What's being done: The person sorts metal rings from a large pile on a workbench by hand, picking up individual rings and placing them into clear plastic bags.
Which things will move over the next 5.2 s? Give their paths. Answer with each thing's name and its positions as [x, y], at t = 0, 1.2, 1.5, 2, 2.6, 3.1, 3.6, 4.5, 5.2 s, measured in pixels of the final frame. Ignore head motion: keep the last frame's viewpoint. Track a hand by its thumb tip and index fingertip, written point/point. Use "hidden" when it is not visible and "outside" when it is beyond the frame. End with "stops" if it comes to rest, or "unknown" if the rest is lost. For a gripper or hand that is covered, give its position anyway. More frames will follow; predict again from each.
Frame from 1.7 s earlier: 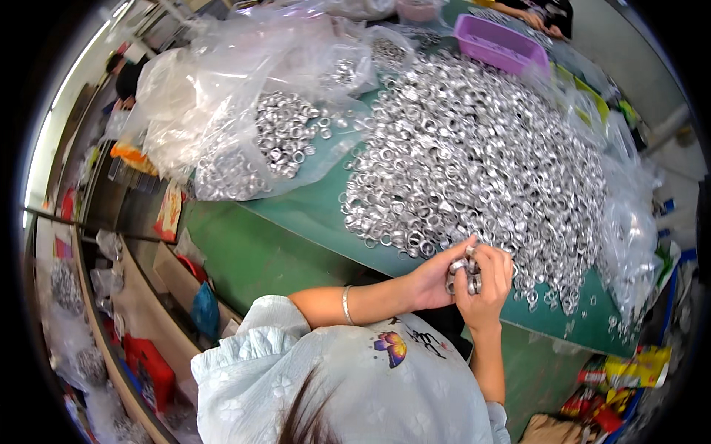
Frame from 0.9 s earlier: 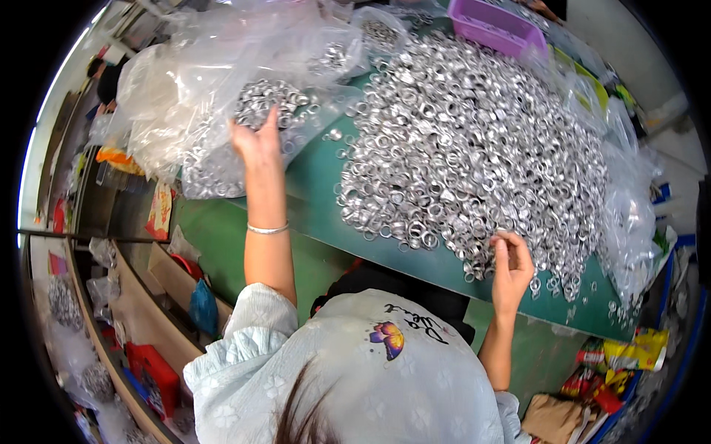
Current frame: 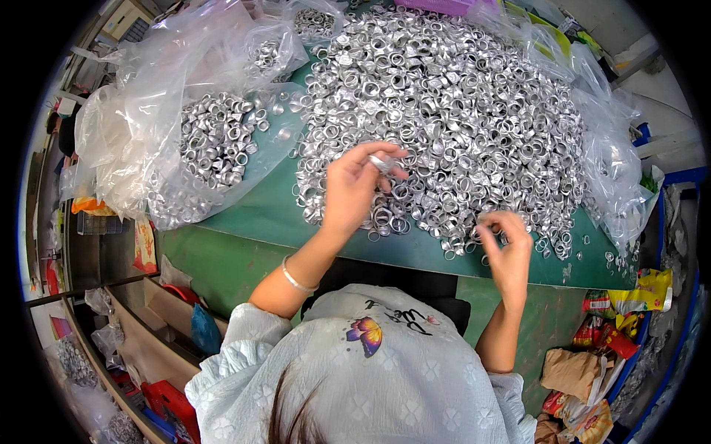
handful of silver rings: [382, 164] [362, 219] [364, 219] [359, 206] [353, 190] [306, 217] [329, 208] [275, 227] [312, 217]
small bunch of silver rings: hidden [428, 227] [433, 223] [401, 212] [435, 197] [412, 200] [393, 203] [379, 201] [346, 184]
left hand: [384, 166]/[398, 151] [360, 227]/[360, 213] [363, 224]/[359, 213] [360, 213]/[357, 206] [348, 189]/[346, 180] [312, 207]/[319, 196] [335, 223]/[331, 205] [266, 208]/[280, 205] [323, 221]/[311, 210]
right hand: [478, 229]/[483, 219] [420, 229]/[427, 227] [426, 224]/[428, 207] [394, 212]/[400, 208] [431, 191]/[430, 186] [382, 205]/[395, 205] [386, 204]/[395, 202] [352, 204]/[352, 198] [344, 177]/[341, 175]

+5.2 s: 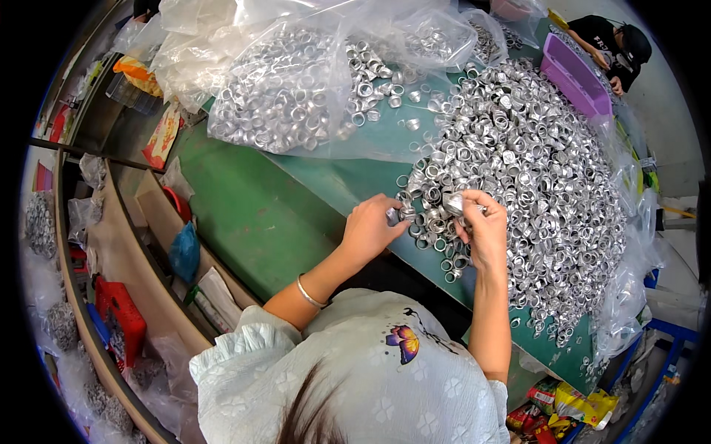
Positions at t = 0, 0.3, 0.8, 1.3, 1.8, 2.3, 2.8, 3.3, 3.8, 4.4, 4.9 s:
handful of silver rings: [397, 214] [401, 210] [385, 214] [378, 213] [411, 233] [450, 224] hidden hidden hidden hidden hidden
small bunch of silver rings: [458, 209] [470, 218] [462, 218] hidden hidden hidden hidden hidden hidden hidden hidden
handful of silver rings: hidden hidden hidden hidden hidden hidden hidden hidden hidden [409, 178] [422, 166]
left hand: [407, 224]/[398, 207] [409, 214]/[403, 212] [383, 197]/[405, 193] [381, 194]/[392, 184] [405, 194]/[437, 206] [453, 199]/[467, 199] [336, 72]/[348, 70] [407, 225]/[404, 182] [409, 190]/[421, 174] [417, 179]/[421, 169] [431, 156]/[435, 148]
right hand: [461, 202]/[456, 197] [475, 206]/[470, 195] [471, 196]/[461, 197] [422, 190]/[424, 186] [426, 225]/[431, 213] [453, 226]/[482, 193] [466, 228]/[470, 213] [440, 242]/[448, 229] [479, 211]/[484, 204] [462, 187]/[465, 169] [497, 191]/[494, 185]

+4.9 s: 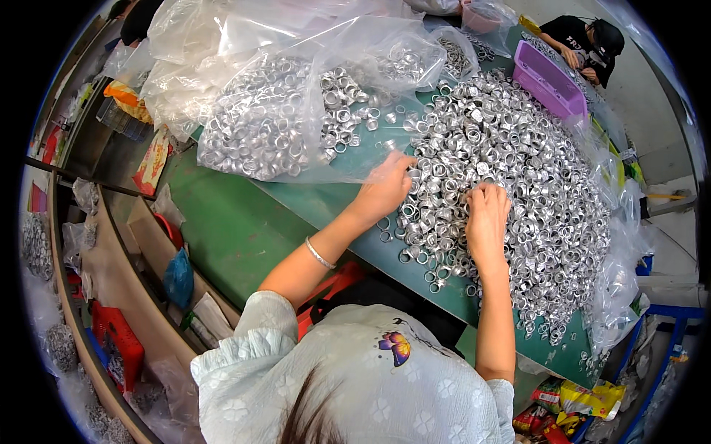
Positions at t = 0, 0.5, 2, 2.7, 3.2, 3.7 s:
handful of silver rings: [400, 185] [412, 173] [416, 185] [403, 171] [407, 179] [412, 188]
small bunch of silver rings: hidden hidden hidden hidden [481, 209] [468, 216]
left hand: [409, 175]/[411, 166] [414, 181]/[417, 166] [409, 191]/[416, 179] [409, 170]/[406, 171] [406, 188]/[411, 177] [414, 180]/[427, 172]
right hand: [473, 202]/[470, 197] [473, 213]/[478, 204] [422, 199]/[432, 188] [435, 192]/[432, 189] [486, 187]/[475, 187] [467, 200]/[457, 199]

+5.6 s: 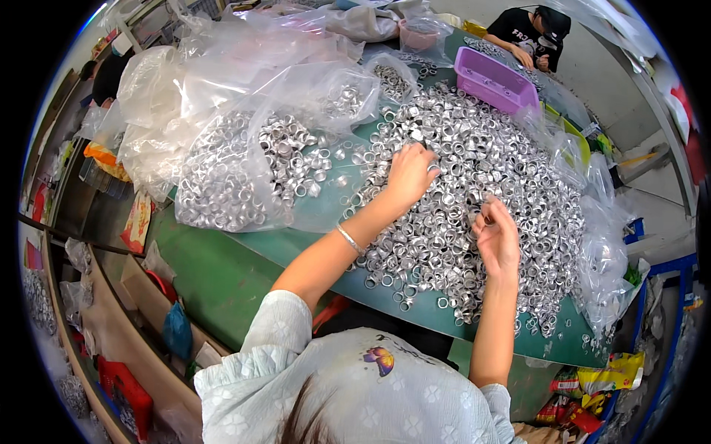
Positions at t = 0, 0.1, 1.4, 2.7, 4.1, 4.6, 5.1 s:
handful of silver rings: hidden hidden [410, 170] [330, 166] hidden hidden hidden
small bunch of silver rings: [484, 213] [489, 215] [438, 189] hidden hidden hidden hidden
left hand: [431, 166]/[434, 157] [433, 168]/[435, 159] [422, 172]/[420, 170] [320, 151]/[325, 149] [403, 283]/[410, 237] [398, 278]/[412, 239] [361, 253]/[359, 227]
right hand: [495, 205]/[487, 194] [492, 207]/[485, 198] [439, 192]/[441, 189] [419, 269]/[428, 253] [486, 300]/[498, 295] [480, 297]/[490, 288] [512, 293]/[505, 291]

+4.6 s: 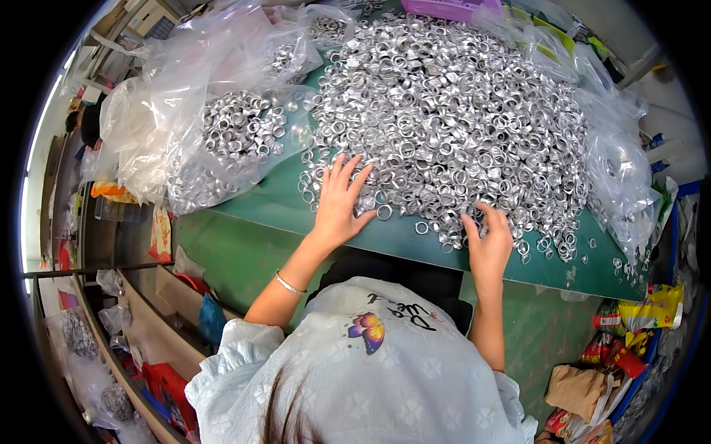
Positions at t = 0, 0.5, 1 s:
a few silver rings: [480, 222] [498, 218] [387, 202]
left hand: [373, 213]/[372, 167] [326, 194]/[315, 169] [319, 203]/[310, 183]
right hand: [468, 217]/[480, 206] [504, 207]/[496, 205] [373, 207]/[367, 193]

